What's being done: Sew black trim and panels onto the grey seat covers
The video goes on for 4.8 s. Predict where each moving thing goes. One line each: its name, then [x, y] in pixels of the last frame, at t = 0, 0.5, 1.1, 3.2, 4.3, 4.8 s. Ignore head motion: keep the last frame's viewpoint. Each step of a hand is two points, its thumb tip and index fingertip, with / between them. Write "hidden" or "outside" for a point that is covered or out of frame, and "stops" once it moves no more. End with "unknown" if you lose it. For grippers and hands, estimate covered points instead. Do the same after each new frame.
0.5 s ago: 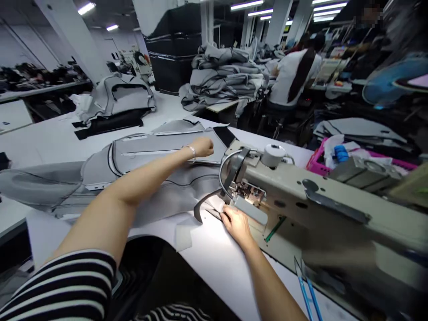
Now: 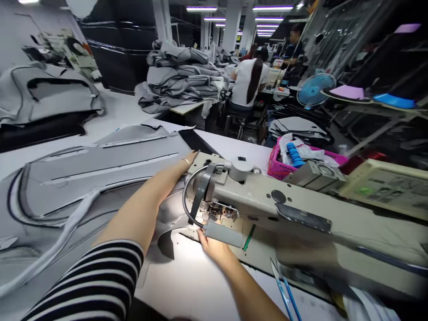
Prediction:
grey and black seat cover: [100, 187] [80, 199] hidden outside [47, 204] [44, 241]
right hand: [202, 230]/[198, 235] [201, 228]/[196, 224] unknown

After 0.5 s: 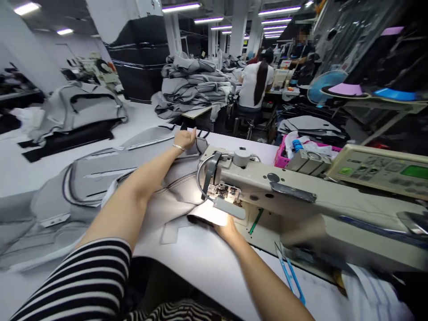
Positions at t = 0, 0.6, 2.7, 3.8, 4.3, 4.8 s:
grey and black seat cover: [120, 183] [14, 201] [84, 197] [102, 184] [101, 209] [111, 197]
left hand: [196, 129]/[190, 141] outside [212, 207]/[202, 206] [198, 206]/[199, 204] [200, 212]/[198, 214] unknown
right hand: [212, 214]/[207, 212] [85, 304]/[113, 227] outside [188, 226]/[187, 226] [189, 234]/[189, 232] [195, 221]/[193, 218]

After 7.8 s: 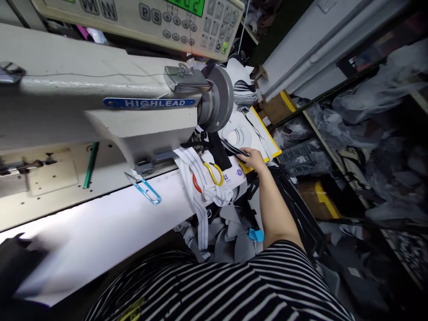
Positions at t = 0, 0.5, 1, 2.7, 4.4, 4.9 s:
right hand: [239, 155]/[238, 151] [237, 157]/[237, 151] [217, 161]/[218, 151] outside outside outside

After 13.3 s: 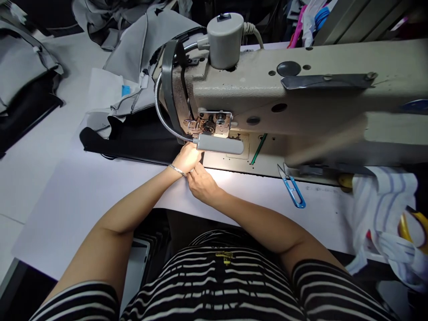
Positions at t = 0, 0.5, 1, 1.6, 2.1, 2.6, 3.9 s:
grey and black seat cover: [137, 105] [138, 103] [139, 105] [139, 105] [140, 105] [141, 96] [98, 140]
right hand: [188, 178]/[186, 172] [190, 172]/[187, 164] [180, 172]/[178, 165] [177, 175]/[179, 161] [177, 170]/[179, 156] [181, 168]/[179, 154] [179, 167]/[173, 164]

